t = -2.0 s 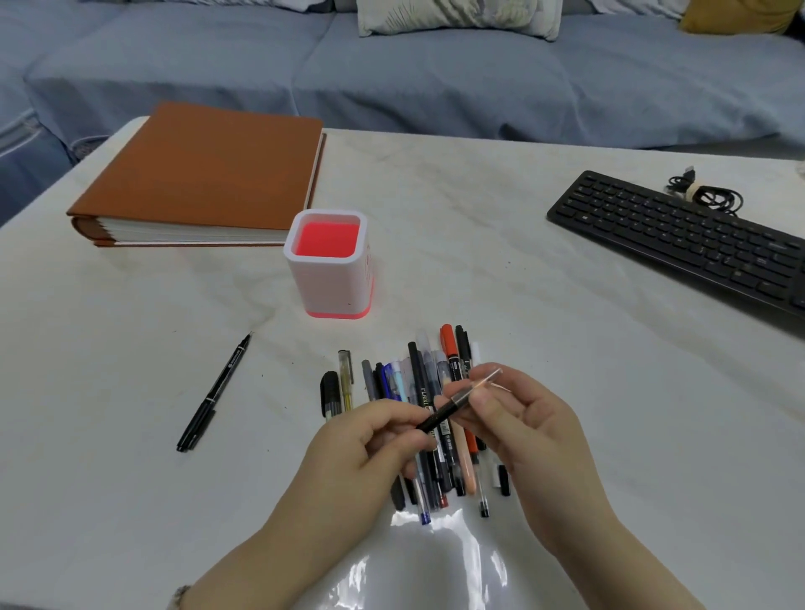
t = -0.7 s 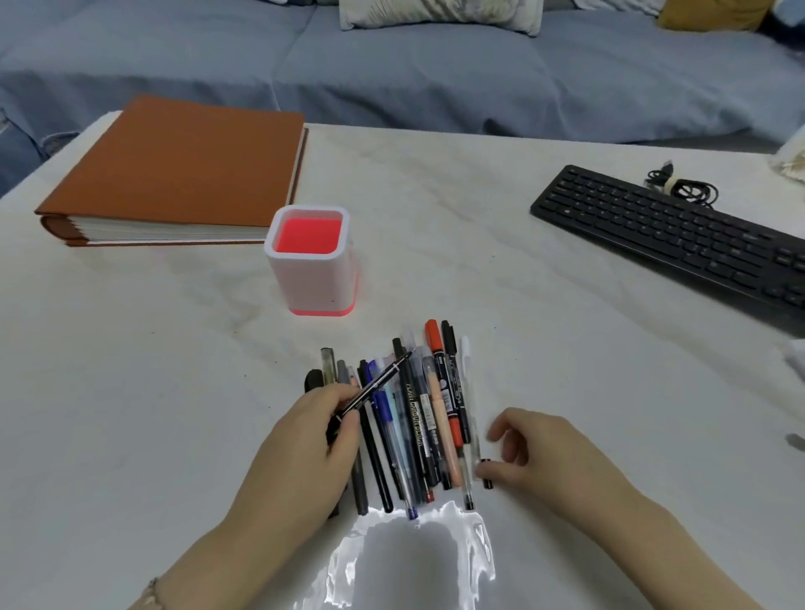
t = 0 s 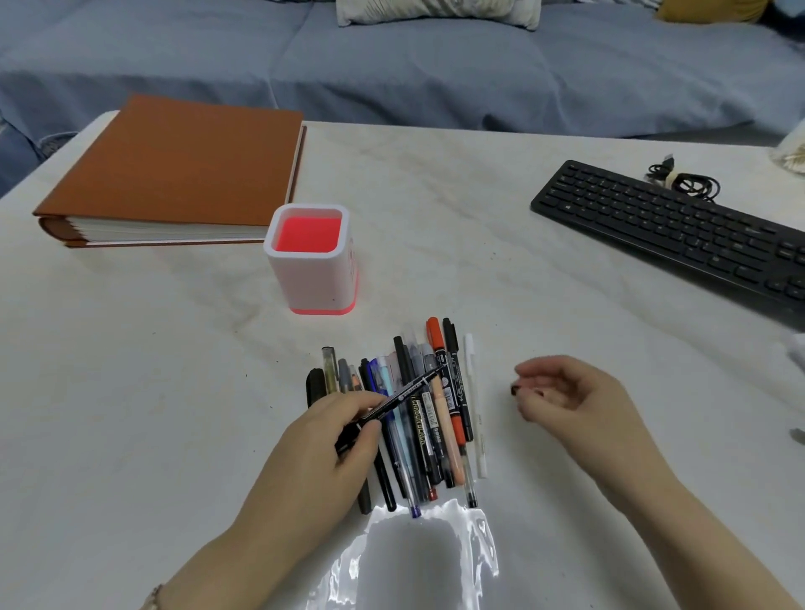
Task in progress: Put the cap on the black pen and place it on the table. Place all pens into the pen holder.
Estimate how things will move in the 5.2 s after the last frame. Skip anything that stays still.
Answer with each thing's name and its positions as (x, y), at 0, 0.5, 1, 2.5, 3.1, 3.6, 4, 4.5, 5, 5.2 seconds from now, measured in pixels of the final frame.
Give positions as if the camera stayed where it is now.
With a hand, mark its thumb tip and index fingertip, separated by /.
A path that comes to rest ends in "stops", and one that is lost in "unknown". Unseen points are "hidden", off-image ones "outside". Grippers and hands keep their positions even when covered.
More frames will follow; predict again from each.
white and pink pen holder: (313, 259) (313, 259) (313, 259) (209, 333) (256, 328) stops
thin black marker pen: (390, 404) (410, 415) (427, 411) (240, 329) (283, 332) stops
small black pen cap: (517, 390) (500, 380) (484, 397) hidden hidden hidden hidden hidden hidden hidden
red marker and peach pen: (445, 402) (445, 402) (445, 402) (445, 402) (440, 393) (453, 390) (379, 143) (245, 290) (223, 304) (223, 304)
left hand: (379, 415)/(404, 405) (395, 435)/(423, 408) (397, 422)/(427, 405) (230, 358)/(233, 355) (272, 359)/(271, 352) (271, 360)/(267, 351) (271, 359)/(270, 347) (273, 359)/(268, 346) (272, 359)/(269, 350) (270, 359)/(268, 353)
right hand: (513, 396)/(512, 376) (488, 388)/(495, 374) (471, 404)/(470, 399) (233, 287)/(235, 267) (427, 361)/(447, 367) (426, 352)/(447, 360) (410, 149)/(414, 136) (262, 286)/(267, 237) (432, 360)/(459, 343) (439, 355)/(458, 360)

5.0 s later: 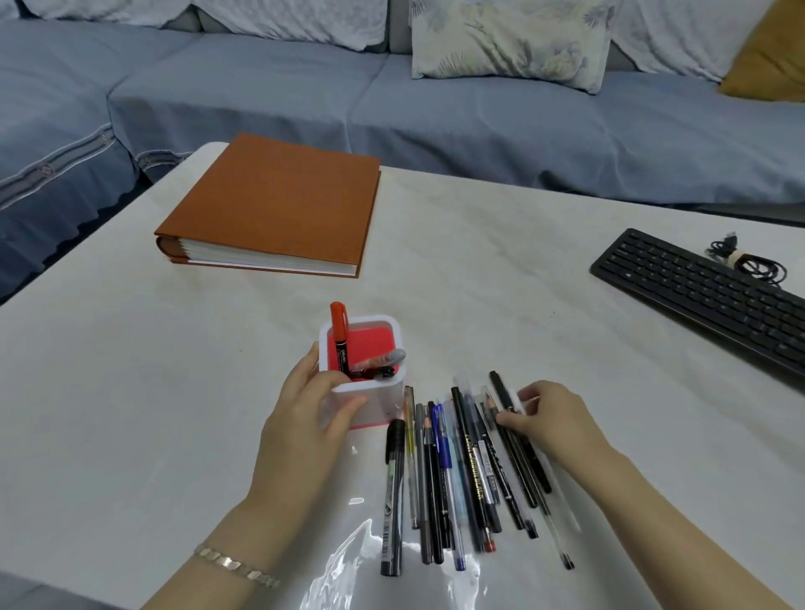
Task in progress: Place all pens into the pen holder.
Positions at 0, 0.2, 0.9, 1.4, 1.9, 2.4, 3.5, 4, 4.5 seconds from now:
black marker and white pen: (527, 439) (531, 439) (497, 265) (380, 353) (380, 353) (380, 353) (380, 353) (380, 353) hidden
black pencil and clear pen: (527, 473) (527, 473) (527, 473) (527, 473) (509, 476) (473, 280) (372, 357) (372, 357) hidden
two gel pens with frosted caps: (494, 459) (494, 459) (494, 459) (494, 459) (494, 459) (494, 459) (489, 462) (505, 404) (386, 313)
left hand: (359, 395)/(360, 388) (358, 395)/(362, 391) (359, 394)/(364, 383) (376, 397)/(318, 314) (388, 382)/(349, 321) (389, 383)/(346, 313) (387, 384)/(339, 313) (391, 384)/(342, 313) (392, 389)/(353, 313)
right hand: (492, 411)/(517, 397) (499, 407)/(519, 415) (479, 247)/(496, 224) (397, 334)/(390, 304) (483, 435)/(494, 438) (470, 266)/(504, 192) (464, 418)/(481, 412) (489, 376)/(490, 374) (376, 294)/(392, 271)

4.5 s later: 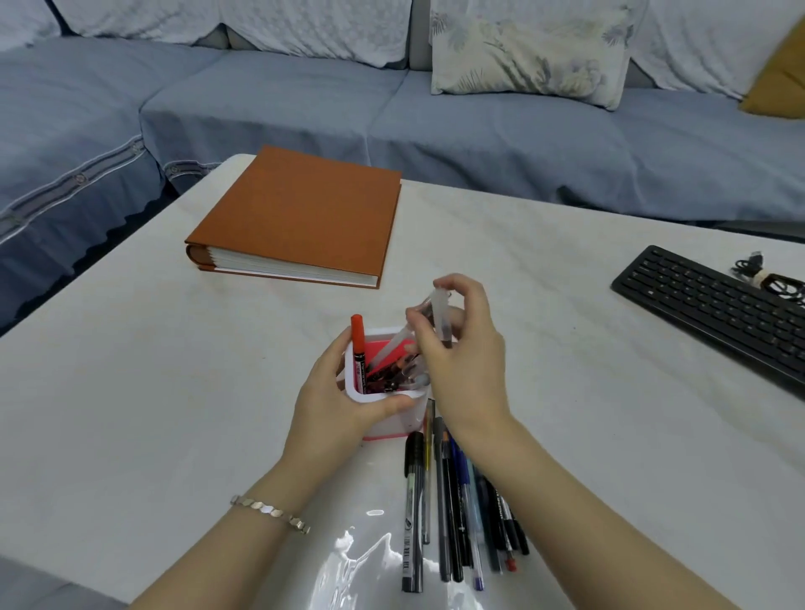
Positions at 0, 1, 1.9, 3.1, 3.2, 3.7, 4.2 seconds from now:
white and pink pen holder: (386, 384) (629, 417) (592, 421) (599, 426) stops
two gel pens with frosted caps: (420, 327) outside (633, 392) hidden hidden hidden hidden
thick black marker and yellowish pen: (418, 501) (418, 501) (434, 502) (642, 387) (638, 386) (667, 408) (667, 408)
bunch of black and grey pens: (452, 502) (452, 502) (452, 502) (452, 502) (452, 502) (452, 502) (433, 505)
left hand: (417, 401)/(380, 325) (655, 449)/(668, 371) (437, 465)/(405, 435) (619, 356)/(618, 370) (609, 352)/(618, 341) (599, 379)/(616, 325) (460, 459)/(439, 421)
right hand: (406, 307)/(424, 286) outside (571, 444)/(591, 409) (562, 428)/(576, 394) (565, 432)/(598, 386) (563, 425)/(585, 400) (567, 431)/(582, 401)

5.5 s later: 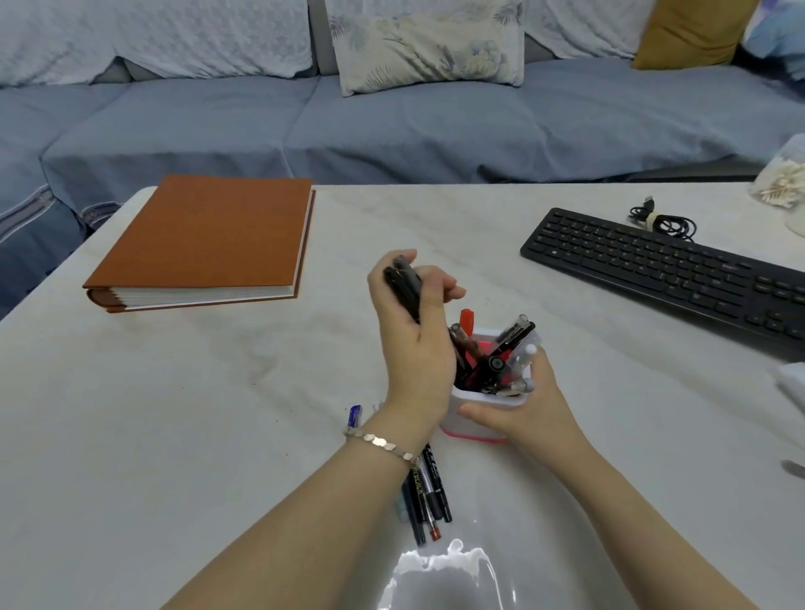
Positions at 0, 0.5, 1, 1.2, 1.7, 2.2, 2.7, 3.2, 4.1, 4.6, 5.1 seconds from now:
bunch of black and grey pens: (428, 314) (426, 351) (477, 364) (458, 368) (458, 368) (458, 368) hidden hidden hidden hidden hidden
blue pen and light blue pen: (356, 416) (356, 416) (356, 416) (356, 416) (373, 470) (326, 341) (454, 317) (455, 350) (474, 357) stops
black pencil and frosted-cap pen: (416, 503) (416, 503) (416, 503) (416, 503) (416, 503) (416, 503) (416, 503) (416, 503) (416, 503) (357, 409) (419, 304)
left hand: (428, 270)/(421, 253) (443, 324)/(390, 265) (484, 335)/(492, 283) (425, 333)/(410, 284) (389, 441)/(370, 417) (351, 325)/(360, 329) (475, 308)/(478, 295) (477, 331)/(469, 285) (396, 389)/(357, 346) (355, 424)/(354, 438) (436, 304)/(432, 278)
right hand: (454, 402)/(475, 345) (454, 404)/(479, 352) (452, 405)/(477, 361) (452, 402)/(485, 369) (449, 399)/(473, 353) (449, 397)/(473, 368) (453, 392)/(479, 362) (452, 389)/(472, 358) (458, 409)/(486, 355) stops

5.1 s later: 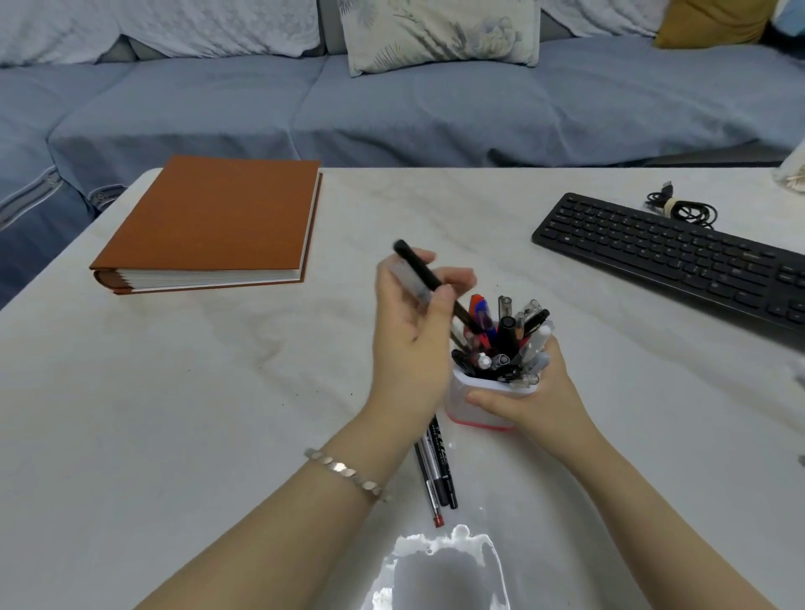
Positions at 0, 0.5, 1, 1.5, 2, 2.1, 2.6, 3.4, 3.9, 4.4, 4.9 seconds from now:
black pencil and frosted-cap pen: (431, 284) (483, 337) (469, 342) (469, 342) (469, 342) (469, 342) hidden hidden hidden hidden hidden
red and grey gel pens: (431, 478) (431, 478) (431, 478) (399, 454) (374, 389) (382, 358) (452, 288) (468, 318) (487, 357) (475, 354) (475, 354)
black marker with white lettering: (444, 463) (444, 463) (444, 463) (412, 452) (406, 484) (406, 484) (406, 484) (406, 484) (406, 484) (415, 414) (433, 290)
left hand: (447, 287)/(443, 259) (483, 313)/(508, 275) (425, 361)/(395, 327) (420, 418)/(411, 380) (373, 349)/(381, 344) (370, 315)/(382, 302) (446, 286)/(440, 257) (471, 293)/(462, 235) (488, 315)/(501, 287) (418, 418)/(408, 414) (426, 287)/(425, 257)

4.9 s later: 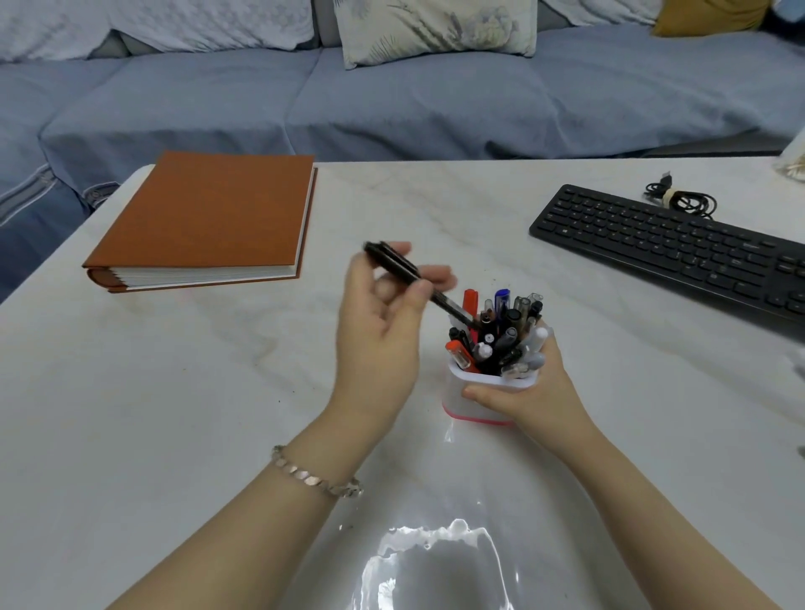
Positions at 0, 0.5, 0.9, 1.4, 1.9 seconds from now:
white and pink pen holder: (488, 372) (491, 372) (490, 372) (447, 367) (292, 285)
black marker with white lettering: (421, 284) (475, 306) hidden hidden hidden
left hand: (419, 282)/(417, 251) (469, 297)/(478, 254) (481, 332)/(474, 275) (417, 365)/(421, 321) (266, 283)/(260, 247)
right hand: (462, 392)/(500, 345) (461, 386)/(486, 333) (466, 393)/(493, 319) (472, 383)/(472, 327) (311, 288)/(301, 249)

